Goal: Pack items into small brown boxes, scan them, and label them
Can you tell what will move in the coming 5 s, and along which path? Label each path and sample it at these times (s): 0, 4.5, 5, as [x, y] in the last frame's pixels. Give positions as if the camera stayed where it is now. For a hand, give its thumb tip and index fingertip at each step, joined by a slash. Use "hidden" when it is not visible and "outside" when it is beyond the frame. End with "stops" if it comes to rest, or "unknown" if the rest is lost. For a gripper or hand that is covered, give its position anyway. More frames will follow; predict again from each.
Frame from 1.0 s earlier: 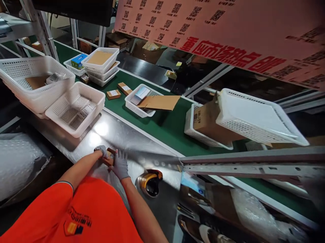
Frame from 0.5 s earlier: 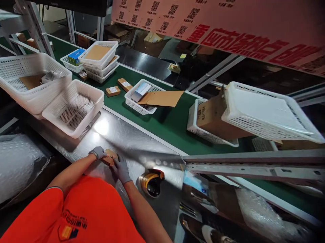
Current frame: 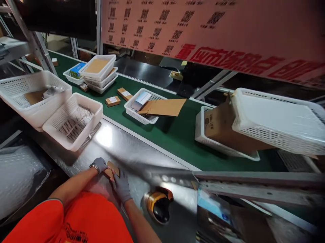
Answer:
small brown box: [111, 171] [104, 172] [106, 175]
yellow tape dispenser: [159, 205] [116, 189] [119, 193]
left hand: [109, 168]/[104, 169] [98, 174]/[104, 166] [99, 166]/[105, 158]
right hand: [112, 178]/[111, 170] [118, 200]/[117, 190] [122, 201]/[120, 192]

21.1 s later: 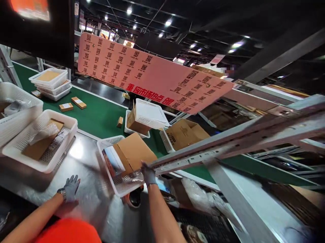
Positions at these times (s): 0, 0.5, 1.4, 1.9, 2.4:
larger folding cardboard box: hidden hidden [90, 202] [93, 196] [95, 194]
left hand: [77, 201]/[79, 179] [60, 211]/[62, 195] [82, 185]/[82, 184] [84, 176]/[83, 172] [85, 192]/[85, 183]

